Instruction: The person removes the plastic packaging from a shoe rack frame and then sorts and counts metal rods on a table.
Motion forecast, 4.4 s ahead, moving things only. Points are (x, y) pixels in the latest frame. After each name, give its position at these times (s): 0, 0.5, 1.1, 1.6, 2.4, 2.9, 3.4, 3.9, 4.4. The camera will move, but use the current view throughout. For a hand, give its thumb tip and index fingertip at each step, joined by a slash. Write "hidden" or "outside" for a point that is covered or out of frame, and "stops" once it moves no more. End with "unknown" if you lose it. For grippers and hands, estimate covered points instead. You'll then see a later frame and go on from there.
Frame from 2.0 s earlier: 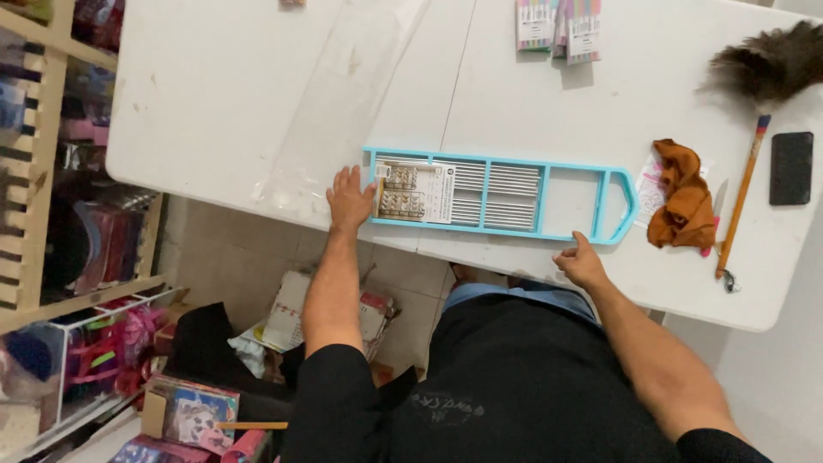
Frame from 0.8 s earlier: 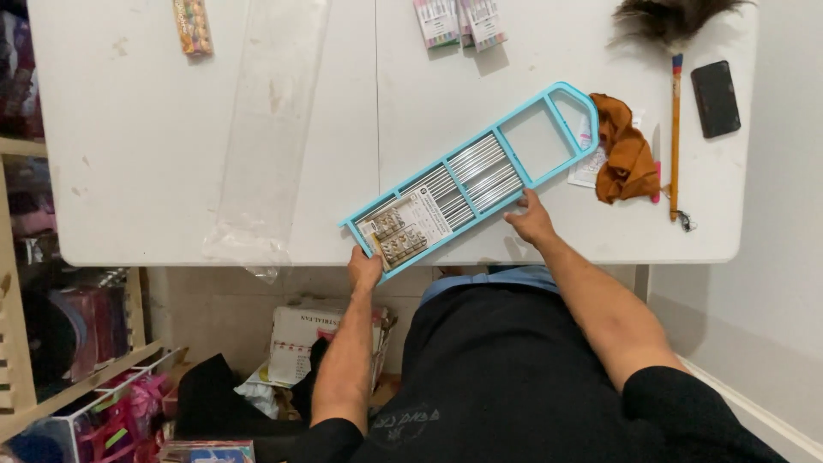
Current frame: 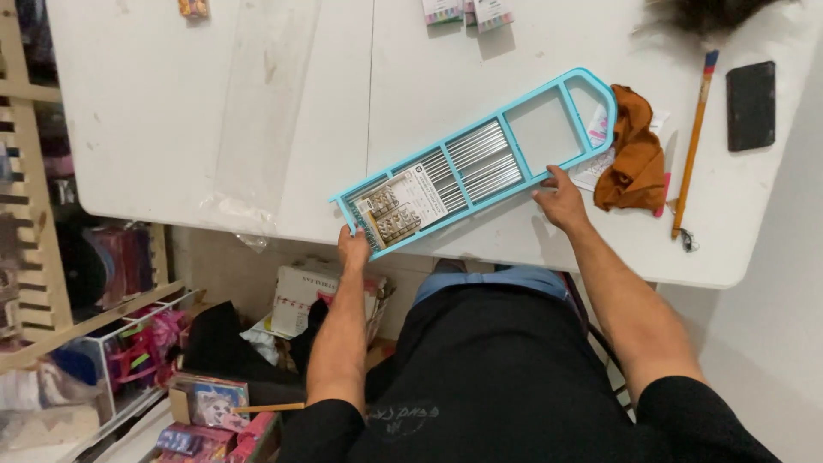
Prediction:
light blue plastic rack side frame: (476, 163) (479, 161) (485, 158) (492, 182) (490, 149) (411, 97) (406, 86) (401, 96) (491, 73)
printed shoe rack leaflet: (400, 207) (395, 206) (395, 203) (399, 211) (393, 205) (373, 179) (353, 227) (261, 234) (299, 233)
bundle of metal rods: (457, 157) (453, 155) (420, 171) stops
bundle of metal rods: (467, 188) (469, 177) (324, 236) stops
left hand: (358, 229)/(357, 225) (349, 229)/(351, 226) (367, 229)/(364, 226) (370, 202)/(378, 189) (390, 189)/(398, 130) (358, 155)/(352, 125) (325, 144)/(335, 127) (330, 146)/(338, 137) (313, 219)/(298, 205)
right hand: (535, 193)/(550, 168) (523, 191)/(530, 179) (501, 191)/(510, 183) (460, 224)/(466, 219) (475, 208)/(485, 190) (409, 188)/(431, 151) (435, 175)/(428, 173) (419, 185)/(424, 179) (485, 168)/(491, 164)

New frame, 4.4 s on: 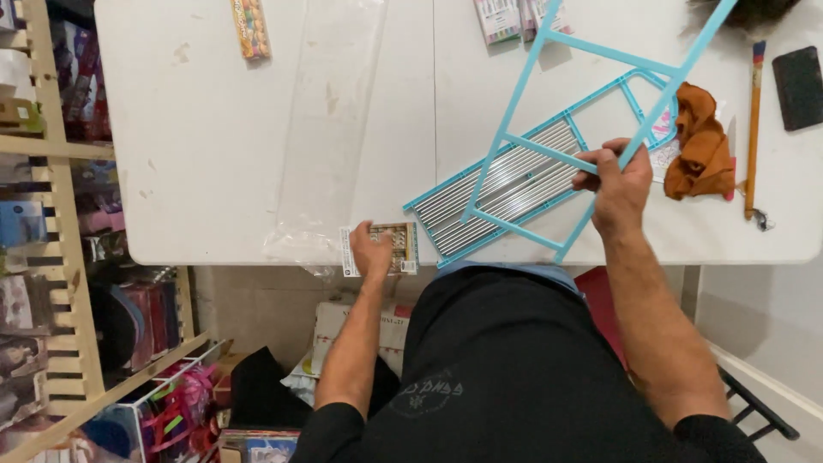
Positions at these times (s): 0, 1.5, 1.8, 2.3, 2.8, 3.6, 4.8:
light blue plastic rack side frame: (604, 58) (387, 105) (316, 111) (317, 103) stops
printed shoe rack leaflet: (382, 250) (375, 191) (311, 186) stops
bundle of metal rods: (491, 177) (491, 177) (491, 177) (491, 177) (491, 171) (500, 190) (456, 164)
left hand: (390, 236)/(373, 223) (358, 189)/(353, 179) (299, 182)/(291, 173) (310, 175)/(279, 161) (471, 207)/(468, 180) (471, 213)/(472, 201) (468, 200)/(468, 198)
right hand: (604, 150)/(611, 144) (497, 179)/(498, 169) (535, 209)/(537, 208) (563, 238)/(567, 239) (549, 202)/(549, 193) (560, 220)/(555, 199) (515, 179)/(517, 165)

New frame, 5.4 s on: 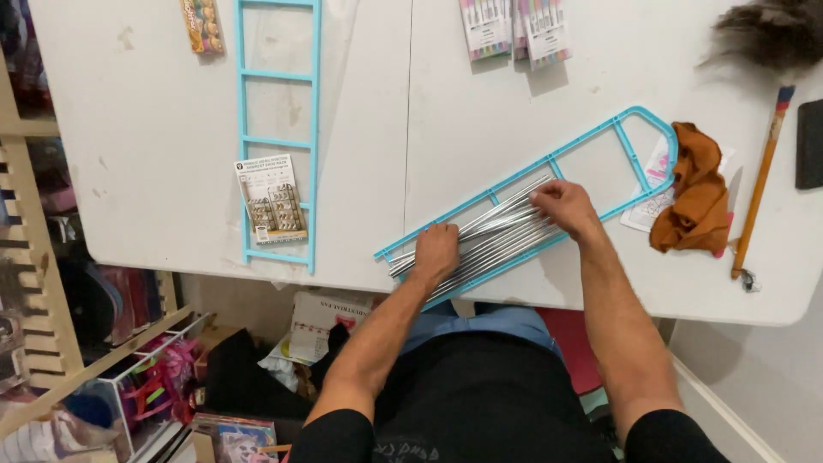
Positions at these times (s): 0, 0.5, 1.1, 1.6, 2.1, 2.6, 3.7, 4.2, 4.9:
bundle of metal rods: (471, 225) (478, 216) (478, 216) (478, 216) (478, 216) (478, 216) (475, 216) (467, 213) (416, 159)
packs of pastel markers: (516, 30) (512, 17) (486, 45) (321, 91) (175, 103) (180, 114) stops
left hand: (449, 240)/(451, 239) (480, 65)/(459, 46) (479, 63)/(463, 49) (320, 119)/(311, 104) (186, 122)/(167, 107) (245, 170)/(231, 147) (458, 228)/(463, 212) (454, 219)/(456, 209) (433, 184)/(435, 164)
right hand: (530, 196)/(537, 193) (548, 23)/(580, 8) (499, 46)/(515, 42) (342, 84)/(350, 66) (190, 107)/(203, 82) (301, 204)/(297, 195) (517, 285)/(515, 272) (515, 277)/(514, 264) (443, 208)/(443, 198)

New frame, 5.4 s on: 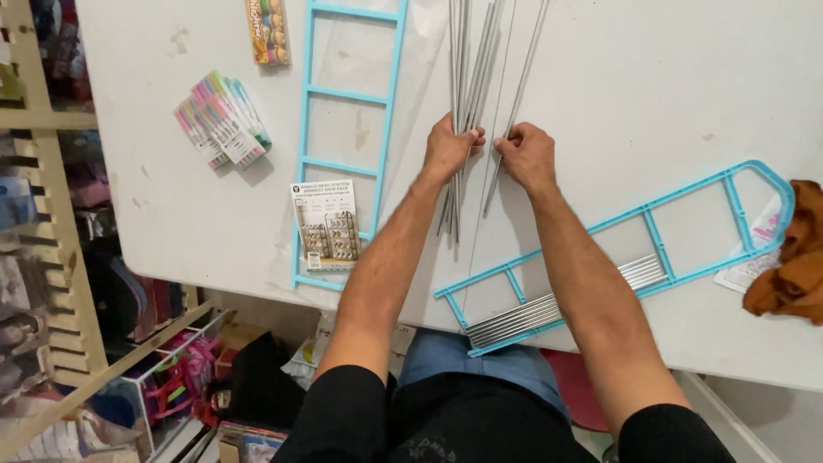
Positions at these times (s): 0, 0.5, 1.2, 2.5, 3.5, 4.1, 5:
bundle of metal rods: (464, 116) (470, 109) (500, 112) (485, 111) (550, 124) (591, 119) (596, 117)
left hand: (475, 132)/(475, 121) (476, 121)/(475, 116) (505, 121)/(505, 118) (491, 125)/(484, 129) (546, 140)/(549, 140) (590, 139)/(586, 137) (595, 139)/(589, 127)
right hand: (494, 143)/(504, 137) (499, 127)/(514, 129) (518, 101)/(515, 106) (536, 94)/(545, 107) (589, 104)/(587, 106) (635, 89)/(630, 86) (628, 100)/(641, 85)

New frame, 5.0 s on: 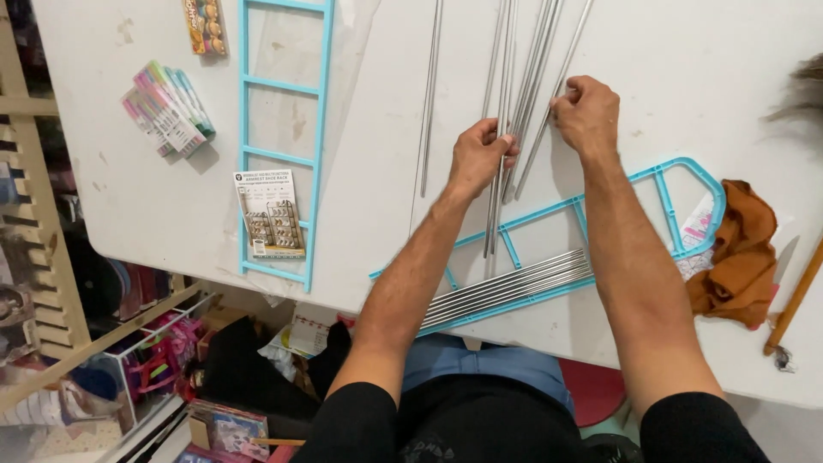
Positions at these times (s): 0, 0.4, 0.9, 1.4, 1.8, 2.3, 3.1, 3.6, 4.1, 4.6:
bundle of metal rods: (502, 116) (511, 109) (534, 110) (541, 92) (533, 89) (468, 81) (463, 93) (468, 110) stops
bundle of metal rods: (502, 289) (502, 289) (502, 289) (502, 289) (502, 289) (502, 289) (502, 289) (495, 290) (498, 300) (493, 168)
left hand: (509, 138)/(508, 125) (517, 117)/(517, 115) (526, 119)/(533, 125) (542, 130)/(545, 103) (433, 136)/(421, 112) (451, 111)/(455, 85) (461, 186)/(465, 137) (475, 296)/(482, 282) (473, 310)/(476, 310) (503, 183)/(498, 181)
right hand: (557, 98)/(571, 83) (518, 142)/(532, 127) (585, 104)/(595, 90) (557, 129)/(562, 121) (555, 116)/(578, 121) (489, 99)/(500, 94) (493, 117)/(497, 92) (506, 134)/(521, 96) (650, 183)/(668, 162) (501, 214)/(508, 191)

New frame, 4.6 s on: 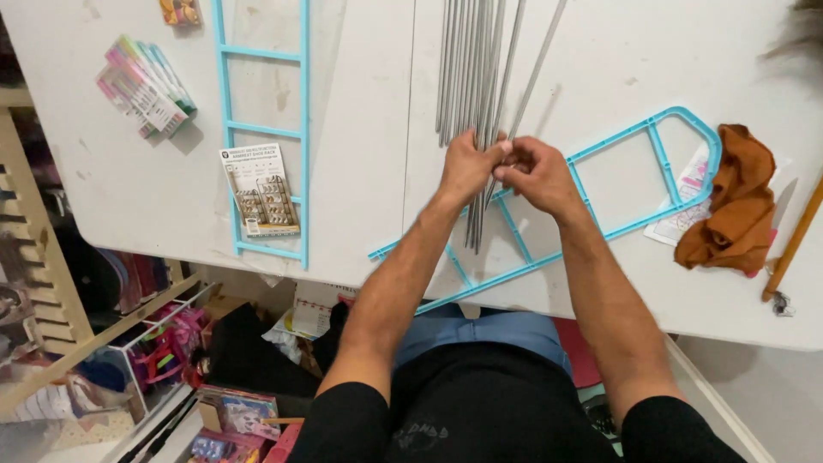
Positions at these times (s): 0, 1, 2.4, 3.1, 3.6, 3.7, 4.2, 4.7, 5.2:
bundle of metal rods: (486, 129) (454, 103) (465, 106) (473, 103) (461, 110) (464, 106) (463, 110) (477, 99) (477, 109)
left hand: (497, 142)/(492, 141) (466, 102)/(468, 98) (481, 106)/(460, 114) (480, 106)/(466, 112) (467, 109)/(459, 90) (470, 109)/(466, 88) (471, 113)/(465, 89) (479, 111)/(469, 80) (482, 114)/(482, 98)
right hand: (497, 173)/(502, 150) (470, 100)/(470, 106) (541, 43)/(533, 46) (486, 98)/(491, 107) (529, 49)/(526, 37) (519, 56)/(522, 30) (554, 32)/(548, 33) (498, 91)/(490, 79) (554, 40)/(555, 44)

